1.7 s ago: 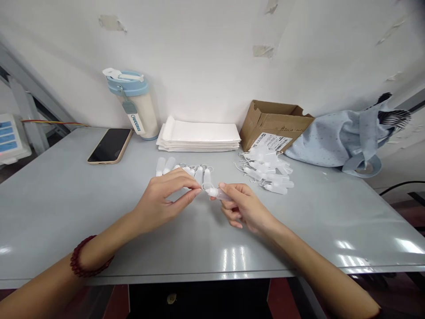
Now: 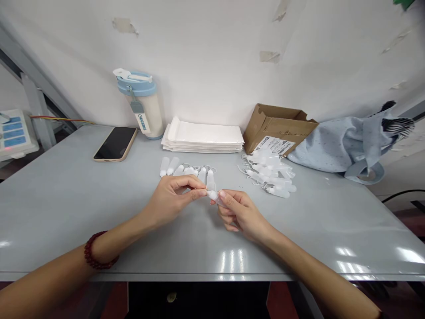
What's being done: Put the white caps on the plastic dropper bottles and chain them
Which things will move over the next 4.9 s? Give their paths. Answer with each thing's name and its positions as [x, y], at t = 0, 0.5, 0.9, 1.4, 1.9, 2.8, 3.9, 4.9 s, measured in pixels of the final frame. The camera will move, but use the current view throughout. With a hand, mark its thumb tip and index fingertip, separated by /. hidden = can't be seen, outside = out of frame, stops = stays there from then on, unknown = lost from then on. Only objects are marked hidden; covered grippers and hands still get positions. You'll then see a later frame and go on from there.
translucent dropper bottle with white cap: [217, 198] [217, 197] [219, 196] [218, 198] [218, 199] [216, 201] [219, 196] [197, 178]
left hand: [207, 192]/[206, 196] [209, 194]/[208, 195] [207, 190]/[208, 189] [206, 192]/[208, 196] [208, 192]/[209, 194] [213, 202]/[214, 182] [222, 214]/[219, 171] [191, 186]/[199, 162]
right hand: [220, 191]/[214, 207] [221, 189]/[215, 207] [223, 187]/[214, 206] [221, 188]/[212, 208] [221, 189]/[212, 207] [218, 189]/[216, 208] [224, 182]/[213, 201] [253, 178]/[251, 171]

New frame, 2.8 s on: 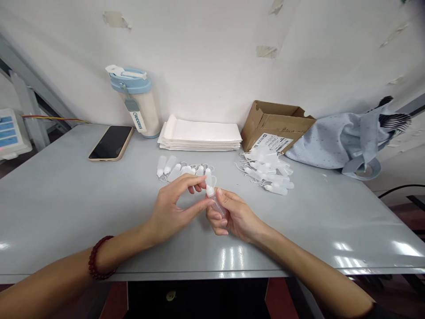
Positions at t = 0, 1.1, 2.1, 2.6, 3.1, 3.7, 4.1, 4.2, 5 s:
translucent dropper bottle with white cap: [214, 199] [216, 195] [196, 175] stops
translucent dropper bottle with white cap: hidden hidden hidden [247, 170] [225, 184] [224, 186] stops
left hand: [210, 200]/[211, 180] [220, 213]/[216, 169] [189, 184]/[197, 161] [187, 181]/[199, 168] [196, 180]/[202, 173] [195, 180]/[199, 183] [201, 184]/[205, 190] stops
right hand: [216, 187]/[213, 206] [221, 180]/[211, 199] [251, 175]/[249, 169] [246, 176]/[244, 165] [226, 189]/[224, 180] [226, 191]/[221, 183] [224, 195]/[219, 187] stops

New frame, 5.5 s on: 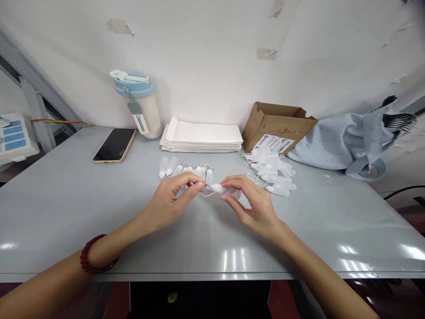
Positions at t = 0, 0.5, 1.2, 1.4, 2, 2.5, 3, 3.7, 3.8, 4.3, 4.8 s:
translucent dropper bottle with white cap: [224, 190] [225, 191] [223, 192] [224, 190] [223, 186] [222, 189] [223, 191] [222, 192] [222, 192] [221, 193] [214, 190]
left hand: [203, 184]/[206, 192] [203, 186]/[206, 192] [204, 187]/[206, 195] [201, 184]/[203, 191] [199, 182]/[200, 187] [200, 187]/[200, 194] [200, 189]/[200, 197] [201, 190]/[201, 198] [202, 191]/[202, 198] [202, 190]/[202, 199] [199, 176]/[200, 183]
right hand: [226, 196]/[222, 188] [225, 197]/[222, 188] [222, 199]/[217, 189] [221, 197]/[220, 181] [229, 191]/[221, 185] [226, 195]/[218, 190] [226, 196]/[218, 194] [224, 197]/[216, 195] [223, 197]/[216, 195] [222, 199]/[215, 196] [216, 201]/[210, 186]

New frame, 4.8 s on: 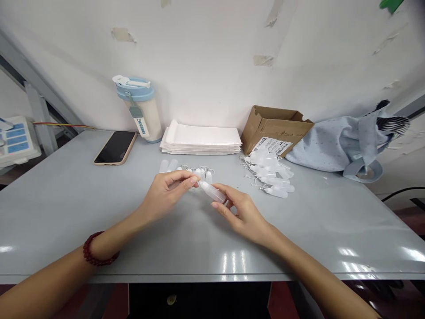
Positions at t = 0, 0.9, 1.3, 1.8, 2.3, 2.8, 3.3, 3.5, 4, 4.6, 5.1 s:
translucent dropper bottle with white cap: [212, 191] [210, 182] [202, 186] stops
translucent dropper bottle with white cap: hidden hidden hidden hidden [261, 171] [245, 186] [236, 189] [233, 187] [227, 191] [227, 192] [225, 194]
left hand: [198, 178]/[199, 184] [192, 171]/[197, 169] [192, 172]/[197, 171] [191, 171]/[196, 170] [192, 174]/[197, 172] [199, 183]/[203, 178] [207, 201]/[210, 207] [206, 200]/[208, 210] [204, 198]/[209, 208] [205, 199]/[209, 210] [205, 201]/[206, 212]
right hand: [214, 203]/[208, 188] [212, 190]/[210, 186] [214, 192]/[206, 188] [260, 172]/[257, 167] [259, 170]/[257, 170] [250, 173]/[244, 183] [241, 178]/[237, 190] [239, 177]/[235, 188] [234, 184]/[229, 192] [233, 185]/[229, 193] [231, 187]/[227, 196]

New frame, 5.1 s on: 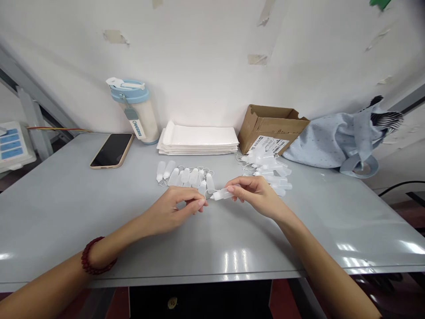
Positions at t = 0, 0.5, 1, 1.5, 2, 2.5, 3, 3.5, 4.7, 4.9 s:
translucent dropper bottle with white cap: [222, 194] [220, 195] [219, 195] [217, 197] [216, 196] [215, 193] [215, 195] [215, 197] stops
left hand: [202, 201]/[204, 213] [202, 200]/[202, 212] [202, 201]/[203, 211] [202, 201]/[201, 213] [202, 200]/[202, 211] [202, 198]/[205, 202] [200, 198]/[203, 204] [199, 200]/[201, 207] [200, 200]/[203, 205] [200, 199]/[204, 202]
right hand: [228, 187]/[225, 195] [224, 189]/[222, 195] [221, 191]/[218, 197] [220, 192]/[216, 197] [219, 193]/[213, 197] [218, 195]/[212, 190] [219, 196]/[213, 192] [218, 197]/[212, 194] [214, 201]/[207, 198] [212, 202]/[207, 200]

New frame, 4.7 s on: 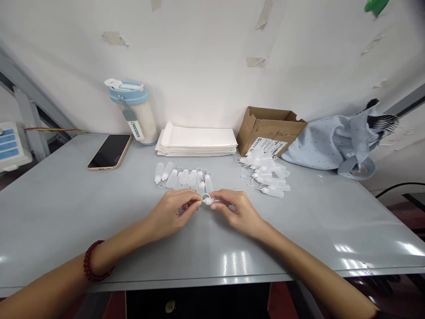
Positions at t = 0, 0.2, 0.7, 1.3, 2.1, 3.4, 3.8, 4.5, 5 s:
translucent dropper bottle with white cap: [212, 201] [211, 200] [210, 194] [207, 201] stops
translucent dropper bottle with white cap: hidden hidden hidden hidden hidden [231, 171] [224, 181] [221, 186] [221, 186]
left hand: [198, 202]/[202, 207] [199, 201]/[202, 204] [204, 205]/[208, 185] [209, 218]/[213, 186] [204, 209]/[206, 175] [198, 199]/[204, 178] [198, 191]/[204, 187] [199, 193]/[204, 199] [199, 195]/[206, 198]
right hand: [212, 203]/[206, 200] [210, 204]/[205, 202] [208, 198]/[206, 192] [202, 210]/[208, 182] [233, 176]/[233, 169] [238, 171]/[235, 169] [230, 180]/[228, 175] [228, 187]/[228, 182] [227, 187]/[226, 182]

